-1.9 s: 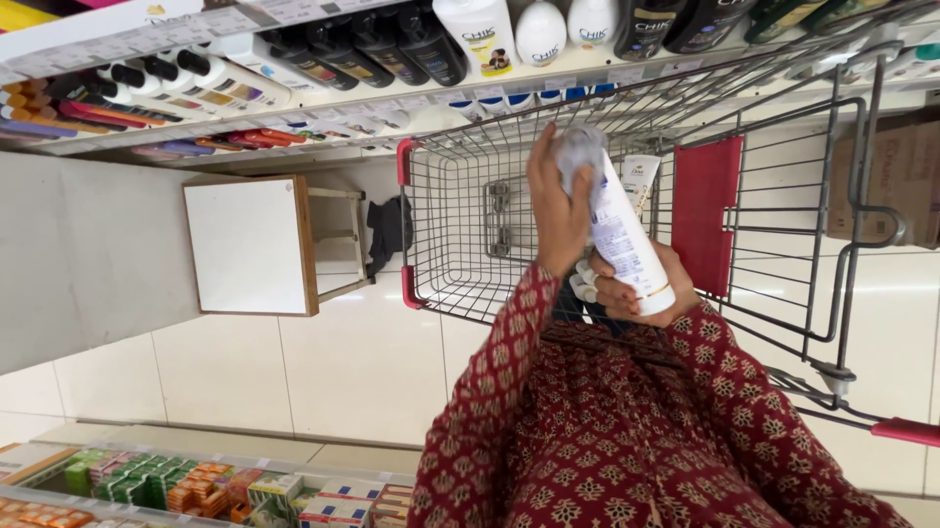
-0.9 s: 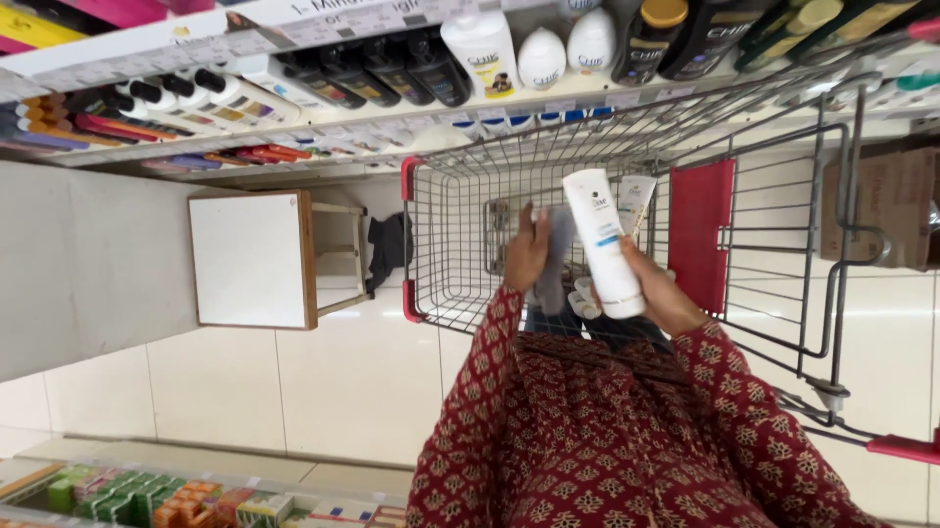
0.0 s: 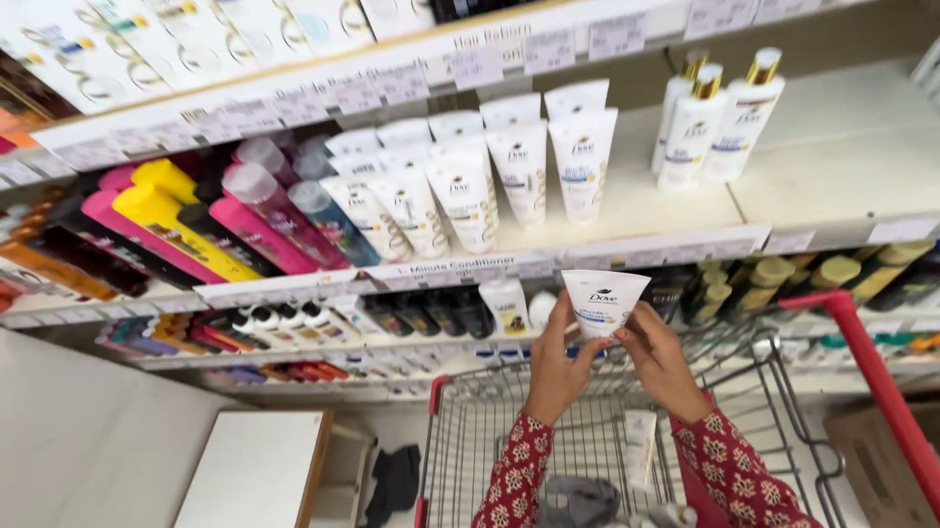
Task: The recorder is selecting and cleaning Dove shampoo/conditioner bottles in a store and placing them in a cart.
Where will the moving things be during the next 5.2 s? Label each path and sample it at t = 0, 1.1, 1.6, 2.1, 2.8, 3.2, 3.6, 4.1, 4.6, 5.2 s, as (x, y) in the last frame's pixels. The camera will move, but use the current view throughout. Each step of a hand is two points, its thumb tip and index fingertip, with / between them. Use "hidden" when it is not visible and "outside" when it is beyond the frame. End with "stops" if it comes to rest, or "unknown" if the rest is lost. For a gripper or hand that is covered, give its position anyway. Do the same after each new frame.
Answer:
white Dove tube with blue label: (602, 305) (587, 174) (577, 228) stops
white Dove tube with teal label: (639, 446) (639, 446) (639, 446) (639, 446) (631, 462) (626, 456) (562, 430) (566, 486) (567, 491) (585, 519)
grey cleaning cloth: (579, 500) (579, 500) (579, 500) (579, 500) (543, 434) (553, 430) (553, 376) (508, 391) (508, 431) (545, 434)
left hand: (606, 340)/(566, 286) (597, 221)/(569, 184) (551, 294)/(544, 284) (562, 502)/(549, 488) outside/(577, 511) (573, 522)/(570, 511) (601, 476)/(579, 443) (539, 422)/(540, 424) (529, 432)/(538, 422) (541, 432)/(566, 444)
right hand: (617, 332)/(609, 309) (608, 212)/(607, 182) (626, 296)/(622, 287) (623, 506)/(621, 493) (633, 512)/(653, 503) (622, 500)/(643, 496) (590, 500)/(603, 475) outside/(583, 488) outside/(590, 506) (600, 505)/outside

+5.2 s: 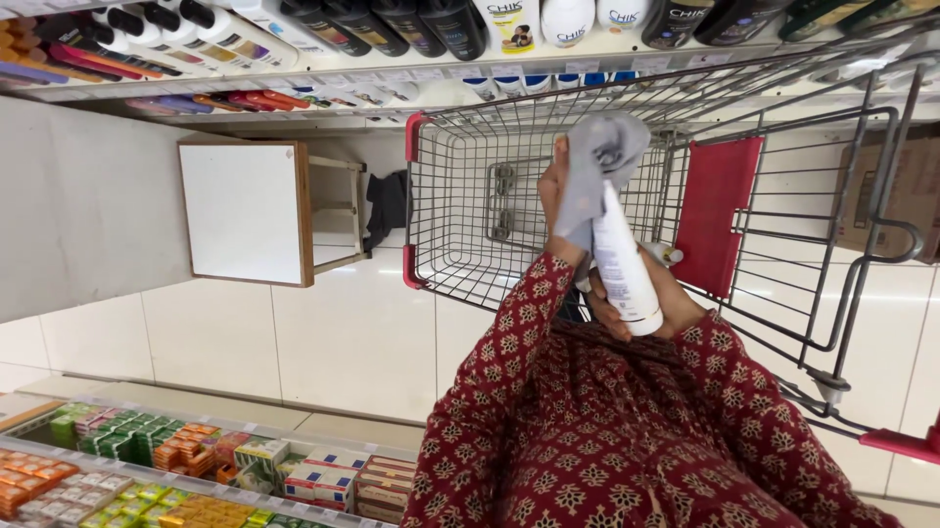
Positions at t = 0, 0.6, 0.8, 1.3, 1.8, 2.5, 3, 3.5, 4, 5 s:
white Dove tube with teal label: (623, 264) (634, 226) (653, 137) (652, 164) (681, 186) (788, 66) outside outside outside outside
grey cleaning cloth: (602, 158) (558, 150) (669, 216) (679, 254) (575, 211) (607, 228) stops
left hand: (563, 150)/(592, 165) (551, 181)/(538, 165) (649, 241)/(628, 203) (650, 277)/(649, 271) (577, 242)/(558, 228) (720, 159)/(703, 80) outside outside outside outside
right hand: (629, 236)/(604, 292) (651, 209)/(610, 223) (667, 199)/(627, 202) (648, 211)/(608, 217) (711, 178)/(635, 195) (733, 141)/(765, 77) outside outside outside outside

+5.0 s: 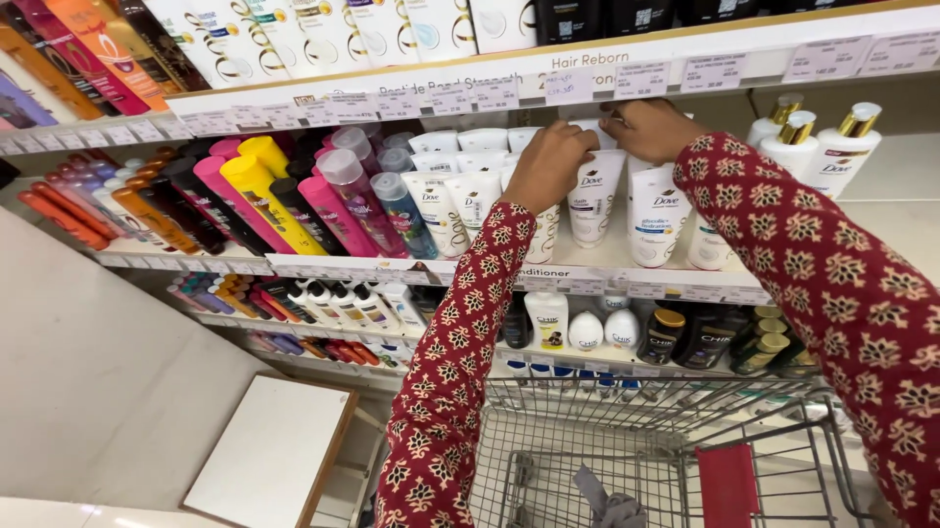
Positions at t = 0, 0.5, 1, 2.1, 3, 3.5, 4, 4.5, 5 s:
white Dove tube with purple label: (592, 198) (596, 211) (596, 217) (605, 217) (610, 209) (607, 206) hidden hidden hidden
white Dove conditioner tube: (593, 133) (594, 138) (595, 144) (609, 145) (619, 144) (610, 152) hidden hidden hidden
left hand: (589, 155)/(591, 150) (599, 169)/(594, 164) (595, 174)/(598, 168) (603, 172)/(607, 165) (610, 172)/(608, 158) (588, 279)/(582, 264) outside/(577, 526) outside outside
right hand: (603, 123)/(612, 124) (604, 135)/(611, 123) (606, 146)/(609, 141) (629, 147)/(628, 143) (630, 147)/(631, 138) (677, 251)/(664, 244) outside outside outside

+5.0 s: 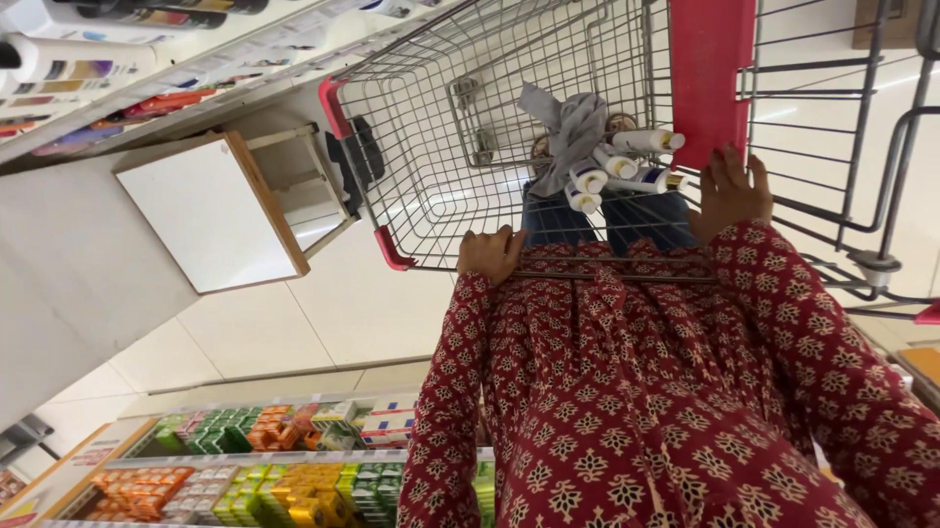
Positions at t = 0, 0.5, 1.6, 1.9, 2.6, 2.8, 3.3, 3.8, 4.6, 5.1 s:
grey cleaning cloth: (570, 132) (570, 132) (570, 132) (611, 113) (623, 104) (637, 134) (612, 260) (630, 232) (601, 187) (616, 162)
white Dove bottle with gold cap: (646, 141) (646, 141) (646, 141) (683, 135) (700, 101) (663, 127) (642, 164) (638, 134) (634, 152) (616, 200)
left hand: (524, 234)/(510, 244) (526, 226)/(513, 237) (576, 184)/(566, 178) (596, 165)/(582, 164) (586, 178)/(580, 172) (670, 200)/(665, 182) (594, 189)/(594, 181) (609, 176)/(598, 171) (602, 179)/(577, 146) (595, 124)/(569, 102)
right hand: (687, 207)/(712, 164) (700, 215)/(727, 167) (688, 152)/(685, 149) (685, 167)/(690, 136) (714, 111)/(723, 59) (681, 113)/(648, 92) (683, 103)/(650, 97) (637, 124)/(604, 126) (612, 187)/(614, 125) (613, 243)/(607, 176)

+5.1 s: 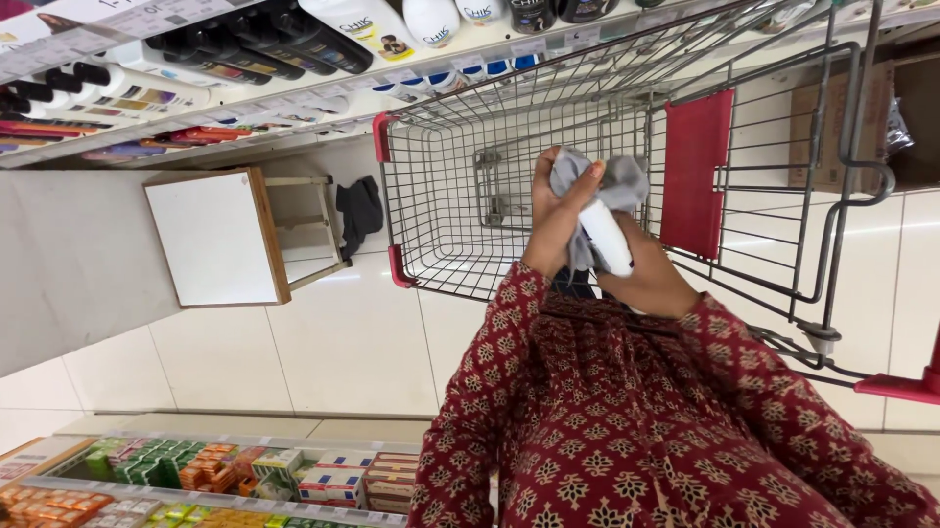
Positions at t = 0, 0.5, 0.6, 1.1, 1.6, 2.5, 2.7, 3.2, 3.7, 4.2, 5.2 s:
grey cleaning cloth: (605, 185) (586, 176) (555, 198) (570, 256) (568, 247) (555, 265) (557, 263) (548, 248) (579, 238) stops
white Dove bottle with gold cap: (604, 235) (615, 237) (616, 238) (604, 239) (630, 268) (615, 276) (600, 243) (604, 242) (609, 197) (639, 89) outside
left hand: (592, 169)/(573, 154) (595, 165)/(571, 159) (604, 177)/(579, 164) (583, 180)/(578, 210) (600, 186)/(602, 207) (585, 184)/(580, 184) (553, 192)/(563, 196) (563, 203)/(563, 190) (610, 222)/(597, 177) (628, 123)/(615, 48) outside
right hand: (599, 280)/(598, 221) (611, 284)/(616, 225) (626, 274)/(631, 215) (632, 265)/(629, 216) (631, 290)/(591, 263) (603, 303)/(598, 259) (611, 286)/(620, 231) (608, 282)/(614, 226) (606, 254)/(632, 169) (644, 159)/(691, 48) outside

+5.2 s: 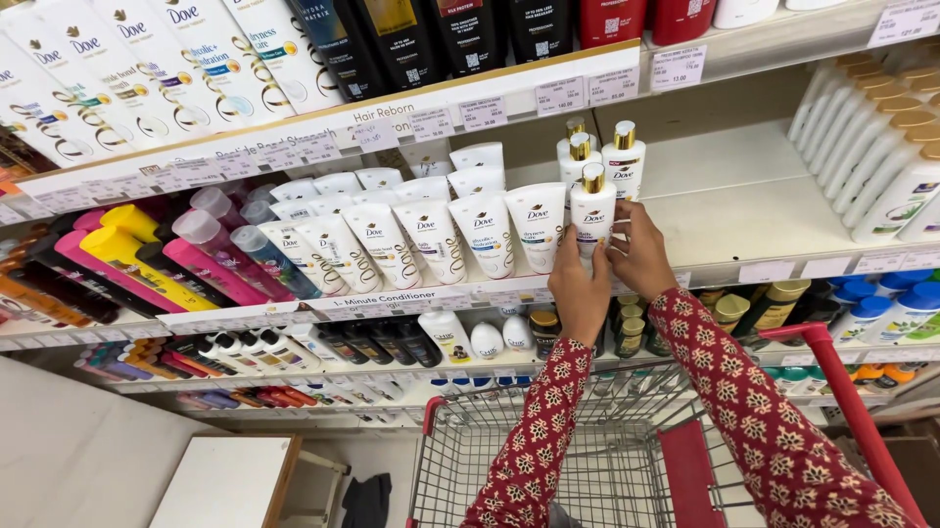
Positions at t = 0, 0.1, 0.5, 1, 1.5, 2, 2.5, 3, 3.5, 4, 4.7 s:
grey cleaning cloth: (562, 518) (562, 518) (562, 518) (562, 518) (562, 518) (562, 518) (535, 467) (547, 470) (551, 427) (566, 424) (578, 457)
white Dove bottle with gold cap: hidden hidden hidden hidden hidden outside outside outside outside (618, 507) (628, 510)
left hand: (600, 246)/(574, 226) (597, 244)/(572, 224) (594, 245)/(579, 228) (603, 256)/(583, 236) (597, 455)/(588, 429) outside outside outside outside outside/(591, 506) outside/(591, 520)
right hand: (602, 250)/(614, 207) (595, 246)/(609, 202) (595, 241)/(607, 198) (599, 249)/(617, 205) (620, 458)/(610, 445) outside outside outside outside (632, 526)/outside (667, 501)/(632, 516)

